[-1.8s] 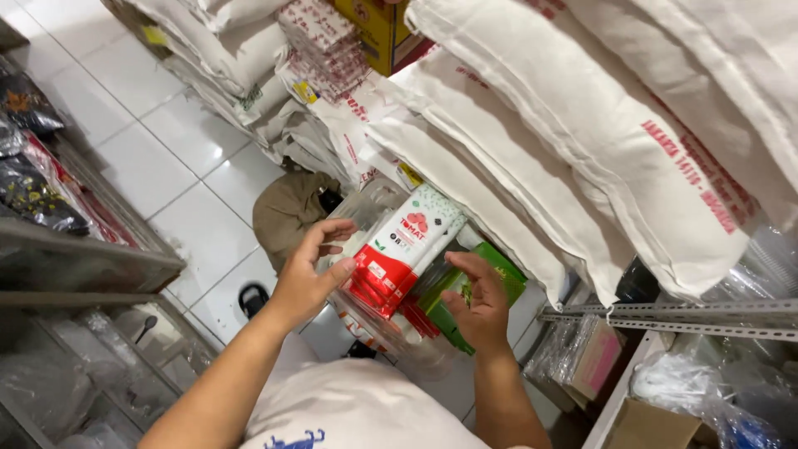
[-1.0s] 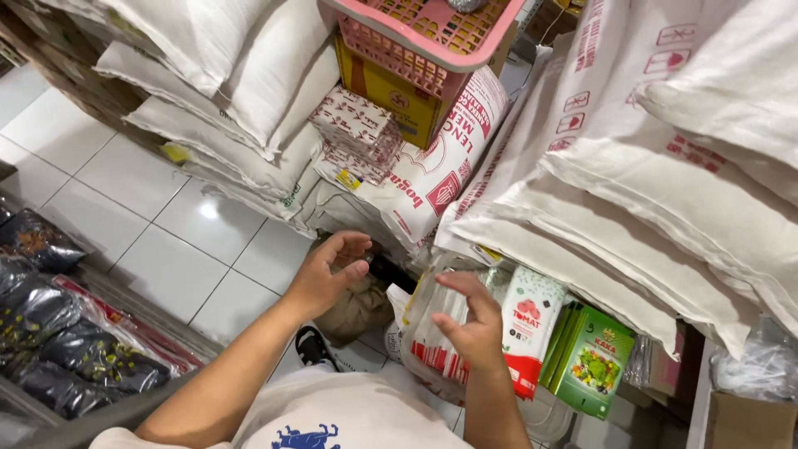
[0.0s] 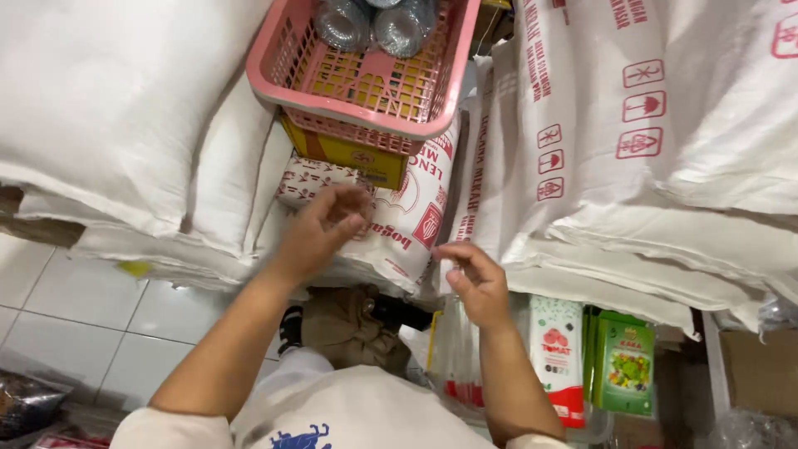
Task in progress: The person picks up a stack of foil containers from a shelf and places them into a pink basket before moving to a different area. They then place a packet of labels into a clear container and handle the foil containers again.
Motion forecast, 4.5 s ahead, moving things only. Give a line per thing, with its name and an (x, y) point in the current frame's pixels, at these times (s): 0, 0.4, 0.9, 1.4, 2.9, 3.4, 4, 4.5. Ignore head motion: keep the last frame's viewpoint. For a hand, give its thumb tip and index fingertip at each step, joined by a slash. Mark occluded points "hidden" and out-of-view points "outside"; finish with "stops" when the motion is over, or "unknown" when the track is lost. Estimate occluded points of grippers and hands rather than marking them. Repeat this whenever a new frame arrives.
wrapped stack of foil containers: hidden outside outside outside (312, 229) (316, 228) (331, 231) (358, 276)
left hand: (360, 225)/(362, 199) outside outside outside (289, 238)/(330, 206) (279, 220)/(327, 208) (315, 238)/(347, 218) (327, 289)/(372, 260)
right hand: (449, 274)/(443, 251) (428, 15)/(424, 8) outside (520, 11)/outside (298, 237)/(351, 192) (380, 214)/(384, 194) (375, 219)/(372, 201) (388, 277)/(392, 243)

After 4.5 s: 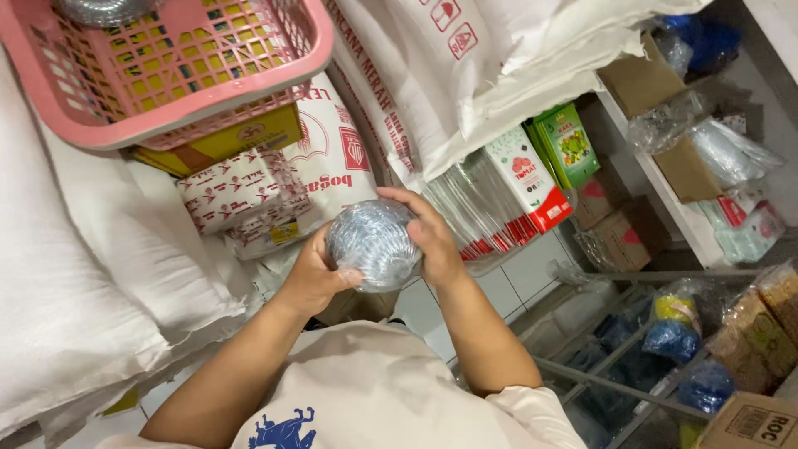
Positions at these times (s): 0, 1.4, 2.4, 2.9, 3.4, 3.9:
wrapped stack of foil containers: (374, 244) (511, 329) (661, 214) (699, 200) (755, 185) outside
left hand: (356, 275)/(363, 221) (520, 306)/(527, 311) (672, 188)/(667, 192) (705, 187)/(693, 189) (780, 168)/(757, 171) outside
right hand: (409, 226)/(381, 195) (559, 365)/(572, 331) (736, 212)/(713, 193) (774, 216)/(746, 190) (761, 197)/outside outside

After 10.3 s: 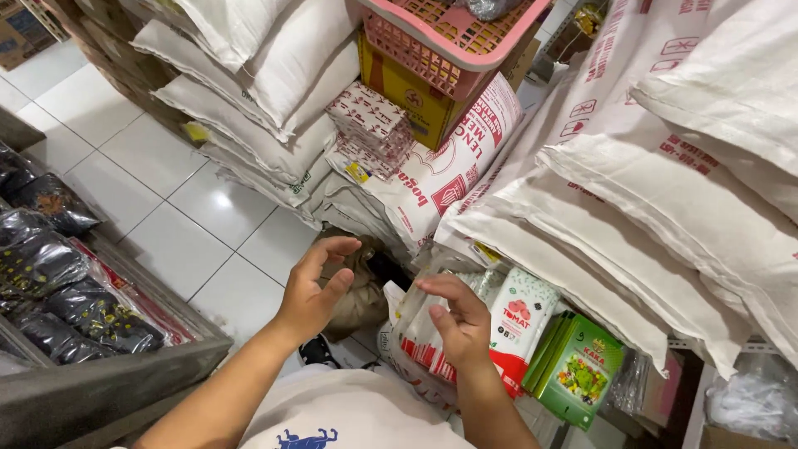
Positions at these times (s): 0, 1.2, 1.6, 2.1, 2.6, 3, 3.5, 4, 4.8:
wrapped stack of foil containers: hidden hidden outside outside outside (311, 31) (353, 130) (346, 221) (372, 220)
left hand: (352, 272)/(354, 243) (342, 139)/(350, 118) (288, 45)/(309, 35) (259, 57)/(285, 61) (277, 14)/(316, 44) (315, 59)/(352, 79) (344, 155)/(375, 139) (368, 225)/(372, 218) (387, 230)/(398, 244)
right hand: (433, 309)/(426, 290) (431, 203)/(432, 182) (413, 7)/outside outside (384, 3)/outside (340, 98)/(376, 70) (412, 173)/(414, 161) (387, 215)/(389, 213) (390, 248)/(401, 232)

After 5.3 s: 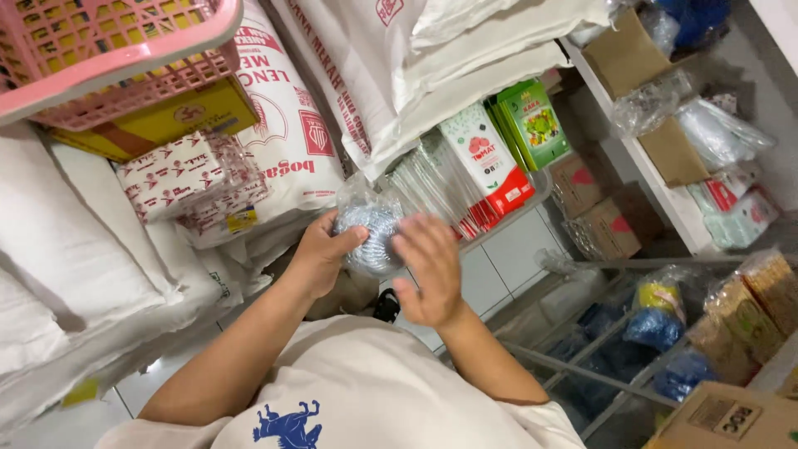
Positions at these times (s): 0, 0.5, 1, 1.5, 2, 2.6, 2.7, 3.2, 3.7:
wrapped stack of foil containers: (372, 234) (403, 275) (443, 300) (529, 278) (564, 245) (578, 223) (598, 206) (671, 157) (725, 154)
left hand: (365, 230)/(370, 213) (388, 283)/(401, 255) (419, 287)/(440, 273) (498, 264)/(500, 250) (516, 242)/(513, 223) (508, 216)/(506, 205) (522, 205)/(521, 194) (597, 165)/(596, 163) (642, 148)/(652, 160)
right hand: (397, 266)/(398, 230) (448, 268)/(427, 242) (469, 256)/(462, 235) (524, 242)/(511, 227) (577, 232)/(537, 215) (628, 224)/(572, 191) (633, 224)/(589, 181) (676, 151)/(655, 145) (727, 159)/(716, 151)

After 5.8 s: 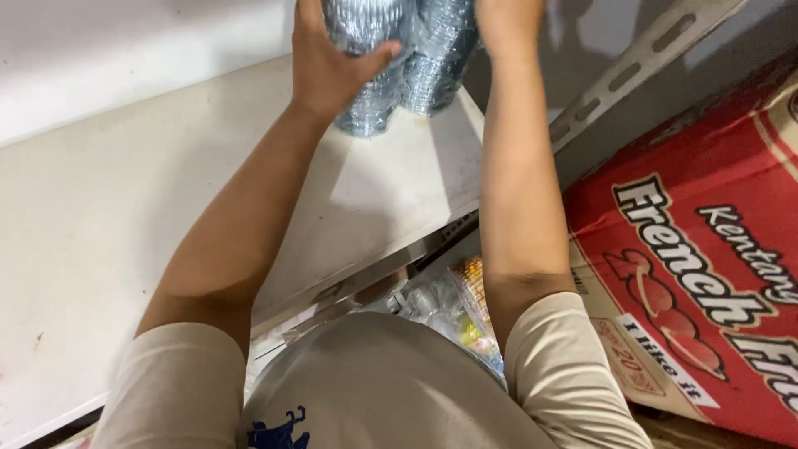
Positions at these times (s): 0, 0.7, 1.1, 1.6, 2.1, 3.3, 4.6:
left hand: (396, 44)/outside (390, 94)/outside (287, 109)/(205, 34) (106, 341)/(33, 261) outside outside outside

